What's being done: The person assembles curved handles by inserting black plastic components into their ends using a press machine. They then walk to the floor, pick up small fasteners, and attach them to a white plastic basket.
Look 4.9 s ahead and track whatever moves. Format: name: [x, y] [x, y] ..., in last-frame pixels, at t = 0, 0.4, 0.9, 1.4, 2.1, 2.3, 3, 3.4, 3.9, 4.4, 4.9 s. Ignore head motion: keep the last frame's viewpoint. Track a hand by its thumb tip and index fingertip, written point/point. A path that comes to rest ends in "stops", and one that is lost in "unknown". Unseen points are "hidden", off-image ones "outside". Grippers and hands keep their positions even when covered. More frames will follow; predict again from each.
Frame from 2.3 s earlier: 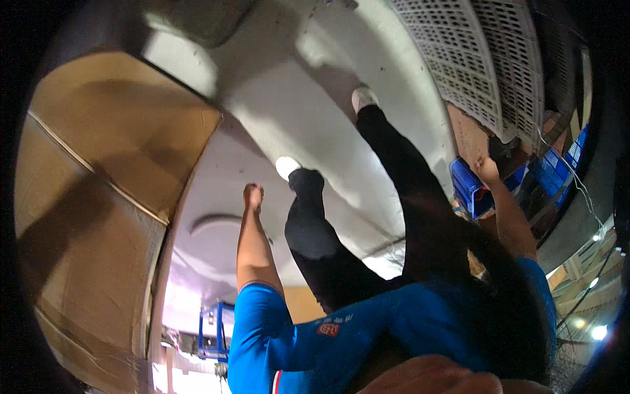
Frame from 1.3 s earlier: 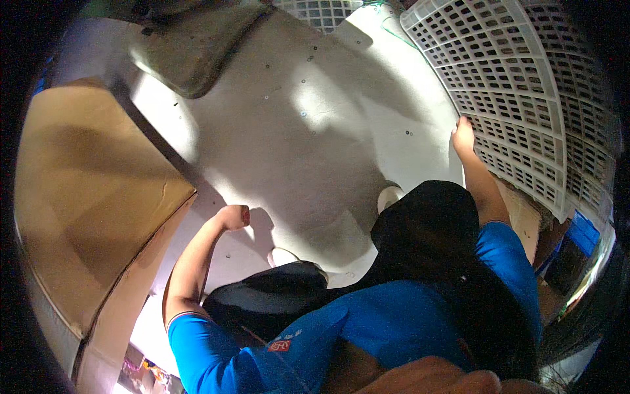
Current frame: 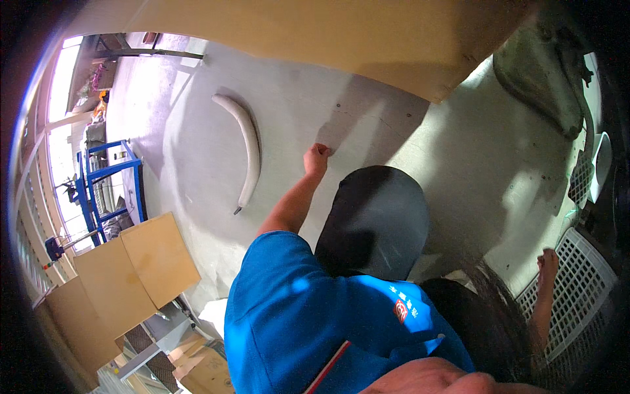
left hand: [329, 151]/[325, 151] [425, 167]/[427, 160] [341, 109]/[336, 107] [353, 110]/[350, 108] [405, 117]/[400, 114] [404, 116]/[398, 113] [493, 180]/[498, 181] [572, 219]/[567, 218] unknown
right hand: [546, 249]/[543, 251] [451, 151]/[439, 156] [466, 159]/[463, 170] [459, 158]/[457, 168] [463, 168]/[458, 177] [461, 163]/[456, 172] [546, 250]/[544, 245] unknown

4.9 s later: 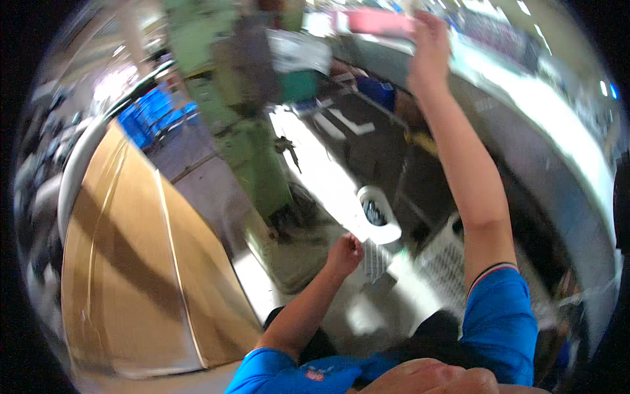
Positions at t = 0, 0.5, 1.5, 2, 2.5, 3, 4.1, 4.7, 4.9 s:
handful of small black fasteners: hidden hidden [410, 331] [409, 329] [424, 332] [409, 345] [410, 341] [439, 351] [430, 349]
left hand: [348, 233]/[351, 238] [413, 274]/[407, 281] [410, 334]/[410, 329] [409, 332]/[407, 330] [428, 330]/[430, 335] [414, 342]/[415, 342] [415, 339]/[415, 339] [444, 345]/[444, 349] [437, 345]/[436, 348]
right hand: [411, 24]/[412, 15] [456, 317]/[456, 314] [414, 338]/[415, 335] [413, 337]/[414, 337] [435, 342]/[437, 340] [472, 390]/[475, 392] [472, 370]/[472, 372] [458, 357]/[458, 356] [476, 370]/[476, 370]

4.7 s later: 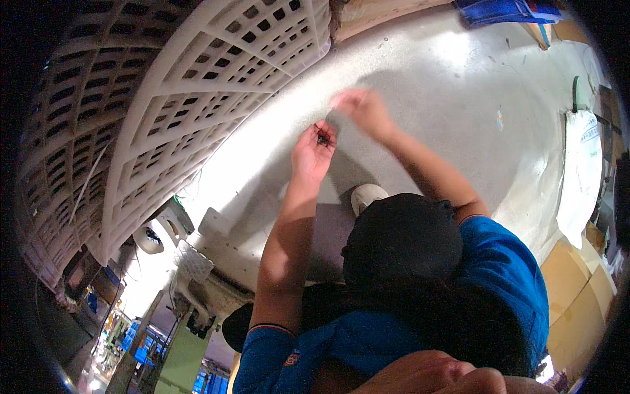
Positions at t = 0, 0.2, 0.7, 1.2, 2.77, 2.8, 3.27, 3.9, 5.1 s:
handful of small black fasteners: [323, 139] [317, 153] [306, 170] hidden hidden hidden hidden hidden hidden
left hand: [312, 127]/[320, 127] [310, 140]/[315, 141] [299, 156]/[304, 157] [305, 149]/[318, 150] [296, 275]/[304, 272] [293, 274]/[301, 271] [277, 268]/[282, 266] [254, 261]/[252, 258] [282, 306]/[284, 306]
right hand: [346, 94]/[344, 93] [394, 39]/[395, 38] [387, 40]/[390, 40] [321, 156]/[321, 153] [301, 249]/[299, 245] [299, 252]/[297, 248] [259, 258]/[255, 255] [260, 247]/[258, 241] [256, 250]/[253, 247]

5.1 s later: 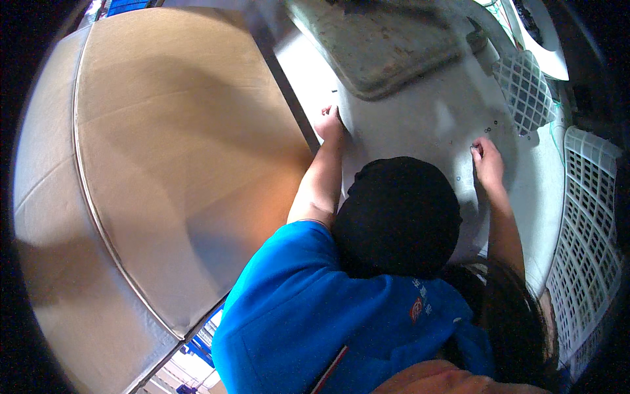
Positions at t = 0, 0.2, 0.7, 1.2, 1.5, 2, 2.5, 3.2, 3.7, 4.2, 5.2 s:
left hand: [336, 108]/[332, 110] [337, 107]/[334, 110] [319, 98]/[321, 102] [334, 88]/[332, 92] [338, 95]/[331, 101] [464, 150]/[459, 146] [452, 135]/[455, 147] [313, 136]/[302, 133] [329, 132]/[326, 130] [336, 123]/[328, 125] [300, 95]/[302, 103]
right hand: [475, 150]/[478, 147] [474, 151]/[477, 148] [475, 150]/[476, 147] [474, 149]/[475, 146] [474, 149]/[474, 147] [478, 139]/[473, 140] [462, 149]/[460, 147] [482, 168]/[480, 164] stops

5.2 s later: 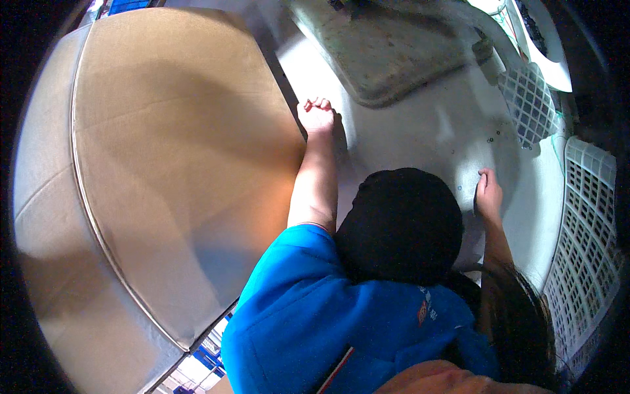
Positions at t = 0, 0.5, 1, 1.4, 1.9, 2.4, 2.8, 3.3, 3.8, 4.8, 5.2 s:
small dark washer: hidden hidden hidden [423, 86] [423, 86] [420, 89] [432, 118] [434, 121] [437, 127] [444, 140] [441, 139]
left hand: [306, 101]/[307, 110] [282, 77]/[280, 79] [283, 79]/[284, 82] [284, 77]/[287, 84] [295, 84]/[293, 90] [341, 121]/[332, 112] [329, 95]/[323, 97] [331, 94]/[325, 99] [333, 93]/[328, 98] [432, 132]/[436, 145] [426, 129]/[424, 140]
right hand: [483, 176]/[482, 170] [486, 178]/[484, 175] [485, 181]/[485, 177] [499, 157]/[501, 155] [472, 137]/[475, 127] [431, 116]/[420, 92] [444, 145]/[433, 118] [446, 145]/[435, 122] [445, 145]/[442, 135] [443, 150]/[446, 147] [443, 143]/[446, 139]

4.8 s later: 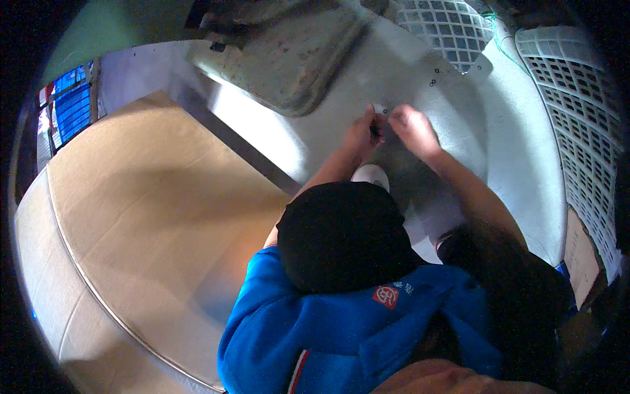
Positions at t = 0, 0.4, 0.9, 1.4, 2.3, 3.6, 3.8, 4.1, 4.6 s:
handful of small black fasteners: [375, 129] [372, 127] [368, 125] [364, 123] [387, 123] [387, 103] [388, 101] [393, 102] [394, 109]
left hand: [370, 109]/[381, 119] [362, 110]/[367, 121] [360, 104]/[362, 110] [364, 105]/[365, 109] [389, 108]/[396, 112] [384, 88]/[391, 90] [384, 85]/[392, 88] [388, 84]/[397, 87] [390, 91]/[398, 94]
right hand: [390, 121]/[392, 116] [387, 113]/[388, 108] [386, 115]/[390, 112] [393, 114]/[397, 112] [442, 76]/[446, 73] [427, 44]/[424, 30] [422, 54]/[422, 45] [422, 61]/[429, 57] [449, 85]/[455, 83]

